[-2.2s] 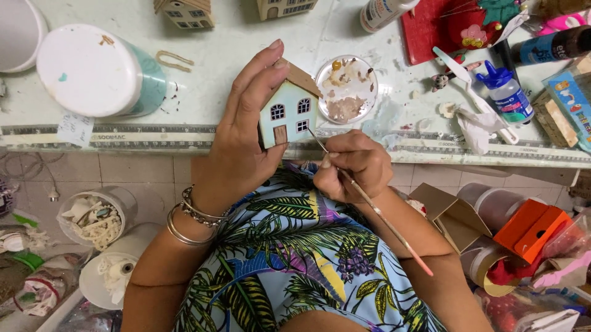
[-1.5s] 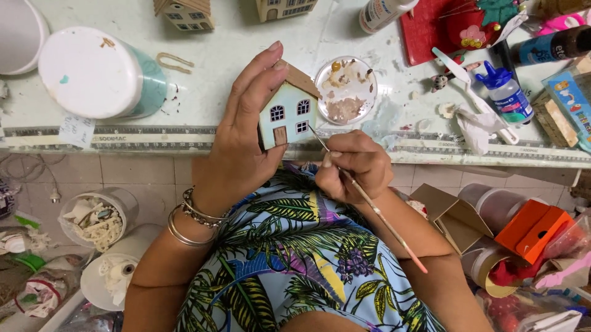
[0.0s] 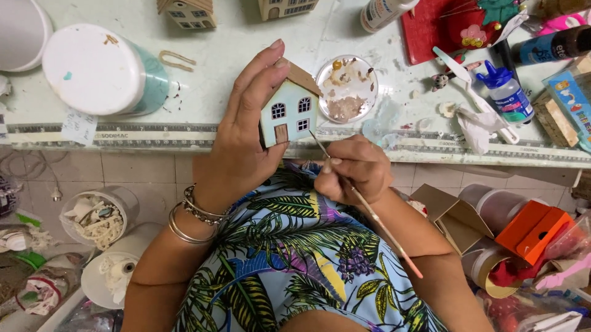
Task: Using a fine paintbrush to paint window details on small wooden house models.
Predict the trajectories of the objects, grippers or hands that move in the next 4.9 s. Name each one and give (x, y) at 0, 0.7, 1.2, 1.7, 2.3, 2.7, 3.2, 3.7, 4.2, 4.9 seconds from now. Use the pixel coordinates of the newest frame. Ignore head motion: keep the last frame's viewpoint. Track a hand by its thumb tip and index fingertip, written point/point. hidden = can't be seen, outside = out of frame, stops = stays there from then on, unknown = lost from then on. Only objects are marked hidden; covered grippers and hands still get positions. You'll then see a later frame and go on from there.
right hand: (327, 165)/(345, 170) (321, 170)/(341, 174) (323, 167)/(340, 170) (318, 166)/(336, 165) (317, 163)/(335, 164) (316, 163)/(335, 165) (319, 163)/(334, 162) (321, 164)/(331, 158) (323, 162)/(330, 154) (322, 164)/(333, 164)

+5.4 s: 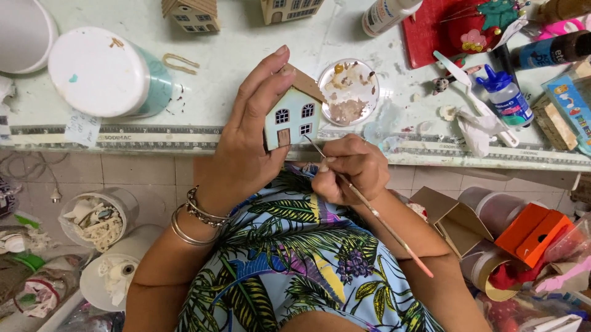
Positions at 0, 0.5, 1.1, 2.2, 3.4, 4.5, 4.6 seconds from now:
fine paintbrush with pink-tipped handle: (368, 205) (374, 204) (377, 203) (436, 169) (366, 202) stops
right hand: (326, 163)/(339, 165) (328, 163)/(345, 164) (332, 162)/(347, 165) (397, 125)/(405, 130) (328, 164)/(347, 166) (325, 152)/(342, 152) (324, 152)/(344, 151)

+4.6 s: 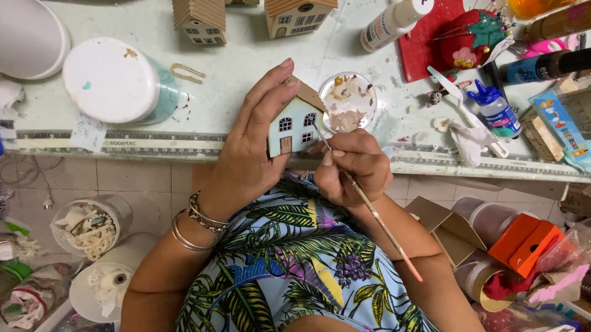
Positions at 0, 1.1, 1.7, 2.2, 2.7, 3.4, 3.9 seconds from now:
fine paintbrush with pink-tipped handle: (368, 203) (399, 203) (400, 203) (371, 200) stops
right hand: (327, 159)/(346, 158) (355, 162)/(367, 168) (358, 159)/(368, 168) (330, 158)/(352, 156) (328, 155)/(345, 156) stops

